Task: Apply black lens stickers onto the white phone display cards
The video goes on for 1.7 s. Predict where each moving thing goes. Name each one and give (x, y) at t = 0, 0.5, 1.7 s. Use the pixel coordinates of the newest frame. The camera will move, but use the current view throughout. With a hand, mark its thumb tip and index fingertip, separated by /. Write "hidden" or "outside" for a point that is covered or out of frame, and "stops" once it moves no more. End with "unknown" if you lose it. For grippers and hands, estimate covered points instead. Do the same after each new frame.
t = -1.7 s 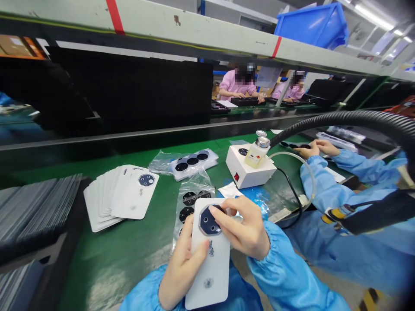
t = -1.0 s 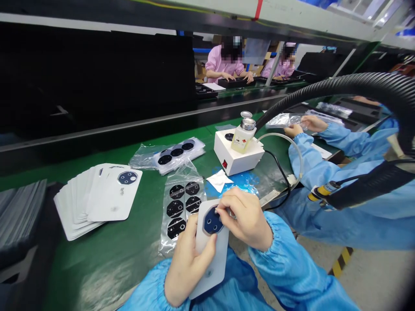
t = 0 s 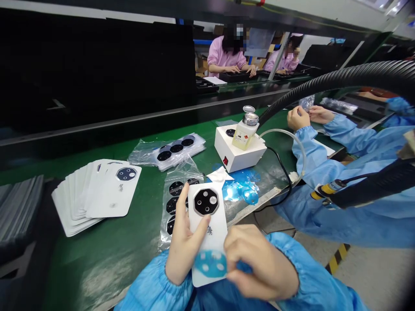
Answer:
white phone display card: (209, 233) (285, 260) (175, 261)
blue protective film: (211, 263) (240, 188) hidden
left hand: (209, 212)/(186, 184) (292, 224)/(285, 208) (176, 231)/(156, 201)
right hand: (231, 256)/(233, 259) (242, 184)/(243, 183) (205, 175)/(208, 172)

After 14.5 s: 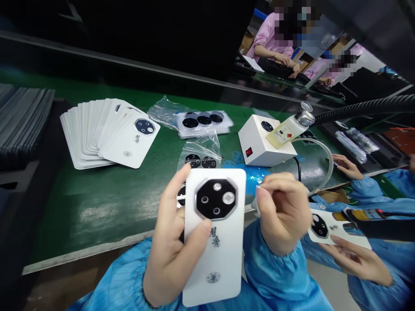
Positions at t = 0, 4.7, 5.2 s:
white phone display card: (214, 237) (214, 240) (202, 225)
left hand: (205, 212)/(184, 168) (210, 219)/(180, 171) (203, 200)/(178, 166)

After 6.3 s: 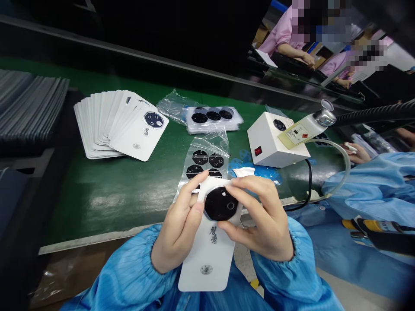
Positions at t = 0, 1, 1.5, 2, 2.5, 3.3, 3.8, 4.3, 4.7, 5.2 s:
white phone display card: (211, 235) (212, 233) (217, 238) (221, 243) (229, 251) (238, 249) (245, 246) (245, 245) (239, 238) (242, 238)
black lens sticker: (221, 203) (222, 206) (224, 210) (225, 214) (235, 218) (244, 213) (246, 211) (245, 211) (243, 206) (246, 208)
left hand: (203, 197)/(207, 172) (206, 204)/(209, 175) (208, 208)/(211, 177) (209, 214)/(213, 180) (217, 221)/(218, 177) (228, 217)/(225, 170) (233, 223)/(226, 167) (232, 220)/(226, 167) (229, 215)/(225, 166) (233, 216)/(230, 168)
right hand: (220, 218)/(226, 189) (221, 221)/(227, 193) (223, 228)/(231, 197) (223, 232)/(230, 201) (237, 236)/(242, 202) (246, 232)/(250, 200) (247, 232)/(254, 195) (247, 234)/(253, 196) (255, 205)/(259, 181) (259, 193)/(261, 204)

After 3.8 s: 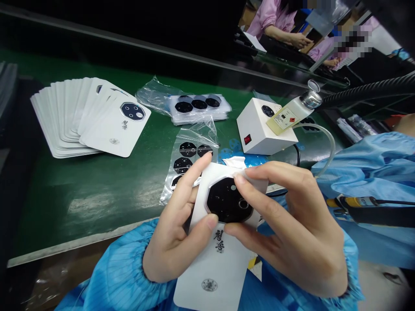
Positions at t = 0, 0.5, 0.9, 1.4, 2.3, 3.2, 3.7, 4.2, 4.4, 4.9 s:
white phone display card: (219, 238) (218, 237) (216, 229) (221, 229) (202, 220) outside stops
black lens sticker: (230, 200) (229, 199) (227, 195) (230, 197) (204, 183) hidden hidden hidden hidden hidden
white phone display card: (115, 124) (115, 124) (115, 124) (115, 124) (115, 124) (115, 124) (115, 122) (116, 184) (158, 203) (203, 217)
left hand: (217, 213)/(207, 155) (215, 210)/(207, 155) (213, 205)/(205, 154) (218, 206)/(211, 156) (215, 193)/(189, 153) (161, 159)/(159, 147) (79, 161)/(74, 152) (85, 157)/(135, 143) (149, 176)/(176, 168) (205, 202)/(210, 183)
right hand: (231, 221)/(237, 183) (231, 223)/(236, 184) (240, 192)/(242, 168) (243, 180)/(247, 191) (215, 177)/(210, 183) (200, 118)/(198, 120) (112, 147)/(118, 131) (138, 213)/(136, 192) (174, 200)/(169, 167) (215, 204)/(207, 181)

